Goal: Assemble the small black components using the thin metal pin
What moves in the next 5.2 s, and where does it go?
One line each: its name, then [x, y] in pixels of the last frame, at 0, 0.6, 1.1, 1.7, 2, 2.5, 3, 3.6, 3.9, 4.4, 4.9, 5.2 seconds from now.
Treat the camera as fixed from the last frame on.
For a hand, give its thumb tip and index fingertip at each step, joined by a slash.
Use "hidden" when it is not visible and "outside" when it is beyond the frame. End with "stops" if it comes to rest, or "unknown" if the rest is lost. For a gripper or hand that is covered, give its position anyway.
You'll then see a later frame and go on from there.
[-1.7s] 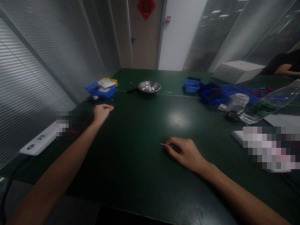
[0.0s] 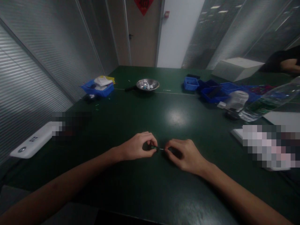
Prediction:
small black component: [153, 148] [153, 147] [133, 120] [112, 110] [112, 109] [112, 109] [112, 110] [112, 110] [122, 120] [147, 146] [153, 152] [153, 152]
left hand: [155, 152]/[157, 148] [155, 153]/[159, 146] [130, 123]/[134, 118] [109, 113]/[108, 111] [106, 108]/[104, 107] [109, 107]/[110, 105] [113, 108]/[113, 106] [114, 109]/[113, 106] [122, 113]/[121, 110] [152, 161]/[156, 151] [154, 160]/[160, 150] [154, 158]/[161, 149]

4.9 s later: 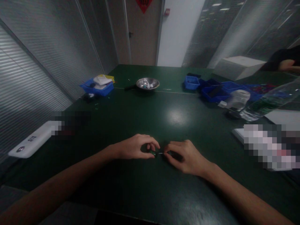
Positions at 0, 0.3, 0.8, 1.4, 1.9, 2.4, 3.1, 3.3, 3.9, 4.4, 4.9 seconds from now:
thin metal pin tool with dark handle: [163, 153] [162, 152] [163, 150] [161, 146] [163, 144] stops
small black component: [153, 152] [153, 151] [152, 150] [150, 145] [113, 110] [106, 109] [106, 110] [106, 110] [105, 108] [104, 107] hidden
left hand: [154, 160]/[160, 150] [154, 158]/[161, 149] [153, 157]/[161, 146] [152, 153]/[163, 140] [117, 111]/[120, 106] [107, 108]/[110, 106] [106, 109]/[111, 106] [105, 108]/[111, 105] [105, 106]/[108, 104] stops
right hand: [167, 156]/[165, 156] [165, 154]/[163, 155] [166, 153]/[164, 153] [164, 147]/[163, 148] stops

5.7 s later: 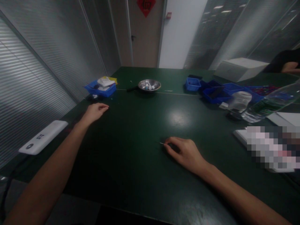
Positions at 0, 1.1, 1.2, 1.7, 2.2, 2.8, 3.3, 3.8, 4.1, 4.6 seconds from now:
thin metal pin tool with dark handle: [164, 144] [164, 144] [164, 144] [164, 144] [164, 144] [163, 143] [163, 150] [166, 151] [162, 148] [165, 148]
small black component: hidden hidden hidden hidden hidden [120, 113] [155, 149] [156, 150] [156, 150] [153, 148]
left hand: [108, 109]/[109, 108] [106, 112]/[108, 109] [106, 112]/[107, 109] [106, 113]/[107, 109] [107, 111]/[107, 109] [123, 115]/[123, 110] [154, 154]/[165, 142] [155, 155]/[166, 141] [157, 157]/[167, 141] [156, 154]/[166, 139]
right hand: [167, 146]/[165, 147] [167, 147]/[165, 147] [167, 146]/[165, 146] [167, 147]/[165, 146] [166, 146]/[165, 147] [166, 146]/[165, 147] [167, 153]/[165, 153] [169, 153]/[168, 153] [165, 150]/[164, 152] [169, 150]/[167, 151]

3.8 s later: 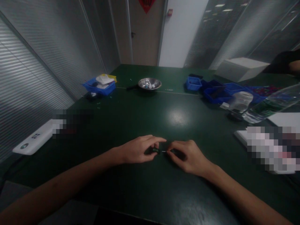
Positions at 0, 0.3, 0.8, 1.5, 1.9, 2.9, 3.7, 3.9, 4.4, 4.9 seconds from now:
small black component: [157, 151] [157, 151] [154, 149] [110, 107] [111, 108] [111, 108] [111, 108] [111, 108] hidden hidden
left hand: [156, 156]/[167, 141] [158, 159]/[169, 142] [156, 155]/[167, 140] [113, 109]/[114, 103] [108, 111]/[105, 113] [108, 106]/[110, 103] [111, 107]/[112, 105] stops

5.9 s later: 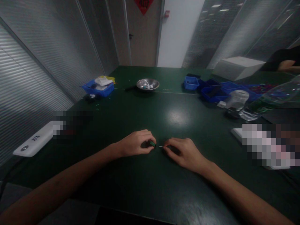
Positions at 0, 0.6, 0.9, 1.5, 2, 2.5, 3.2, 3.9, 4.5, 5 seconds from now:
small black component: [152, 144] [151, 144] [152, 145] [122, 112] [111, 108] [111, 108] [110, 108] [111, 108] [110, 108] [141, 127]
left hand: [152, 149]/[155, 146] [154, 151]/[161, 140] [151, 154]/[161, 142] [122, 114]/[122, 112] [109, 111]/[106, 112] [108, 106]/[107, 106] [112, 106]/[113, 105] [111, 107]/[111, 107] [111, 108]/[111, 106] [140, 128]/[144, 127]

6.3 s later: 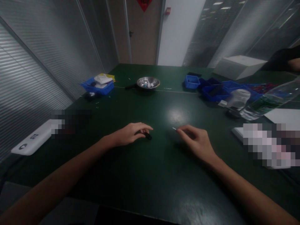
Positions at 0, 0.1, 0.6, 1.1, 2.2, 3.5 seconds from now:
thin metal pin tool with dark handle: [177, 130] [184, 126] [208, 117] [199, 118] [158, 149] [160, 145]
small black component: [148, 136] [142, 127] [115, 107] [112, 106] [112, 108] [153, 141]
left hand: [144, 137]/[154, 130] [138, 128]/[145, 122] [114, 110]/[114, 107] [111, 108]/[109, 107] [114, 106]/[113, 104] [152, 144]/[157, 139]
right hand: [178, 131]/[177, 134] [183, 126]/[182, 130] [208, 115]/[205, 118] [200, 117]/[197, 120] [160, 151]/[159, 151] [163, 148]/[162, 148]

